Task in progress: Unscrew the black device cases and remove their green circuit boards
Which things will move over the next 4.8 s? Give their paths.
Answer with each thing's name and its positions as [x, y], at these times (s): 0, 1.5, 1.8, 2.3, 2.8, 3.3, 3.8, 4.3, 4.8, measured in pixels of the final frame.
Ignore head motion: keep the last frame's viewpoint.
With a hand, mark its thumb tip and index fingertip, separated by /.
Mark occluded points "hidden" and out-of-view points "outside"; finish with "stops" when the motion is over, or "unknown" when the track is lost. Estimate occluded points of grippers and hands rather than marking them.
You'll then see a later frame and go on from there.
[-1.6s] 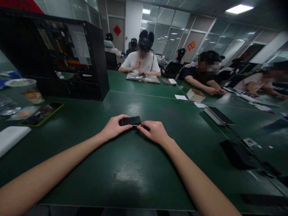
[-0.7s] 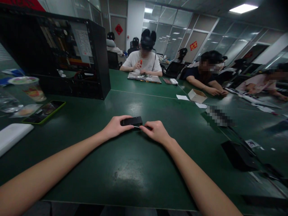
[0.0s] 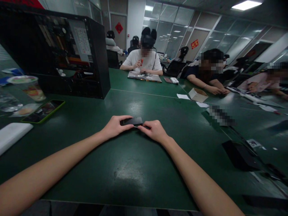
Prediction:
orange and black screwdriver: [140, 127] [148, 121] stops
black device case with green circuit board: [133, 123] [130, 134] [131, 138] [210, 118] [217, 124] stops
flat black case lid: [133, 120] [128, 121] [127, 123] [130, 121] [137, 121] [140, 131] [215, 113] [219, 121] [216, 121]
left hand: [134, 125]/[134, 118] [127, 120]/[123, 121] [126, 119]/[123, 120] [127, 118]/[125, 119] [133, 125]/[135, 119] [137, 129]/[137, 130] [135, 130]/[140, 129] [135, 131]/[140, 132] [136, 133]/[140, 135]
right hand: [138, 126]/[144, 131] [130, 142]/[127, 127] [132, 143]/[129, 131] [203, 121]/[209, 122] [190, 111]/[192, 106] [143, 131]/[140, 135] [207, 115]/[210, 112] [216, 122]/[220, 121] [218, 121]/[218, 122]

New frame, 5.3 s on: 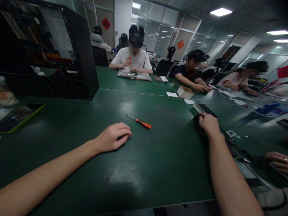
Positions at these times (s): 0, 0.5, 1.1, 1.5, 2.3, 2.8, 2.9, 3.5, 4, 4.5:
orange and black screwdriver: [140, 122] [140, 122] [140, 122] [140, 122] [140, 122] [140, 122] [140, 122] [139, 122] [147, 122] [149, 126]
black device case with green circuit board: [198, 119] [198, 119] [197, 120] [203, 124] stops
flat black case lid: [199, 116] [199, 116] [198, 117] [204, 121] stops
closed black device case: hidden hidden hidden hidden [156, 136] [131, 129] [131, 130] [127, 134] stops
left hand: [128, 136]/[132, 137] [128, 137]/[132, 138] [128, 137]/[132, 139] [128, 138]/[132, 139] [130, 136]/[133, 126] [127, 128]/[129, 121] [127, 128]/[129, 120] [131, 136]/[131, 121] [129, 132]/[130, 121] [126, 126]/[128, 121]
right hand: [199, 116]/[198, 114] [199, 116]/[198, 114] [190, 116]/[196, 112] [209, 120]/[221, 118] [155, 139]/[156, 125] [136, 130]/[136, 126] [137, 129]/[136, 128] [140, 126]/[140, 122] [148, 118]/[150, 112] [155, 127]/[161, 113]

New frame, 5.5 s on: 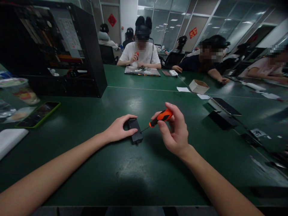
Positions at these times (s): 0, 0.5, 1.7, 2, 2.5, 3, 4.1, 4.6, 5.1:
orange and black screwdriver: [155, 122] [158, 124] [163, 126] [165, 124] [165, 121] [165, 121] [166, 120] [167, 120] [164, 119]
closed black device case: [135, 131] [137, 132] [143, 141] stops
left hand: [137, 131]/[137, 118] [139, 135]/[138, 119] [142, 148]/[144, 135] [142, 147]/[144, 134] stops
right hand: [158, 125]/[166, 104] [159, 127]/[167, 113] [165, 127]/[177, 112] [167, 124]/[177, 108] [162, 120]/[173, 103] [162, 119]/[173, 101] [158, 122]/[169, 103] [160, 120]/[170, 102] [156, 122]/[169, 99]

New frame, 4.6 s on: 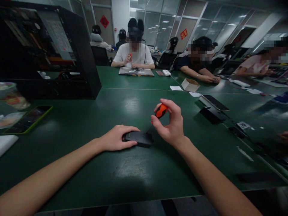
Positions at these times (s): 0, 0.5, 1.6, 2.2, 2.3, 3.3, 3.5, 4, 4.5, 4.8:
orange and black screwdriver: [157, 117] [155, 116] [153, 115] [147, 122] [146, 123] [149, 124] [148, 125] [148, 122] [153, 123] [159, 115]
closed black device case: [138, 139] [138, 139] [139, 138] [139, 138] [139, 139] [139, 139] [139, 139] [139, 139] [137, 137] [126, 128]
left hand: [137, 145]/[140, 133] [137, 144]/[140, 134] [137, 144]/[141, 134] [137, 145]/[141, 134] [137, 145]/[141, 134] [137, 145]/[141, 134] [137, 145]/[141, 134] [137, 144]/[141, 134] [135, 142]/[138, 132] [125, 131]/[131, 123]
right hand: [152, 118]/[160, 100] [149, 120]/[159, 98] [149, 120]/[157, 99] [145, 128]/[155, 106] [145, 128]/[154, 107] [149, 124]/[153, 104] [149, 126]/[152, 107] [148, 122]/[151, 101] [153, 117]/[158, 111] [160, 107]/[166, 107]

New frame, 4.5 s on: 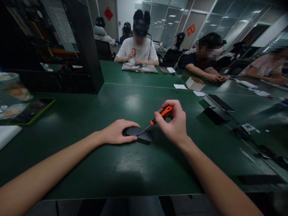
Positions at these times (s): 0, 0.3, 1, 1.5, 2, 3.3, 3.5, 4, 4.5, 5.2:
orange and black screwdriver: [156, 120] [163, 112] [161, 112] [162, 112] [155, 115] [148, 120] [151, 115] [142, 122] [146, 116] [144, 110]
closed black device case: [139, 134] [128, 124] [130, 125] [130, 126] [131, 125] [133, 121] [131, 117] [130, 115] [130, 115] [133, 123]
left hand: [136, 138]/[140, 128] [127, 127]/[133, 119] [135, 130]/[136, 121] [135, 131]/[135, 122] [135, 130]/[136, 121] [134, 124]/[135, 114] [131, 120]/[131, 111] [131, 119]/[129, 112] [131, 119]/[130, 112] [133, 126]/[134, 117]
right hand: [156, 114]/[162, 108] [163, 104]/[170, 104] [162, 103]/[168, 104] [162, 103]/[168, 104] [154, 106]/[159, 109] [148, 115]/[149, 119] [153, 109]/[152, 115] [140, 124]/[140, 125] [144, 117]/[145, 118] [145, 111]/[145, 110]

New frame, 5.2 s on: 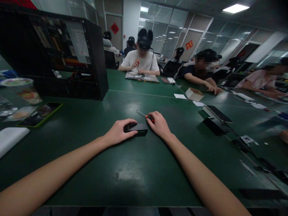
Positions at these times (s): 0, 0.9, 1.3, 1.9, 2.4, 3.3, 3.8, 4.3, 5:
right hand: [147, 118]/[147, 117] [138, 133]/[136, 125] stops

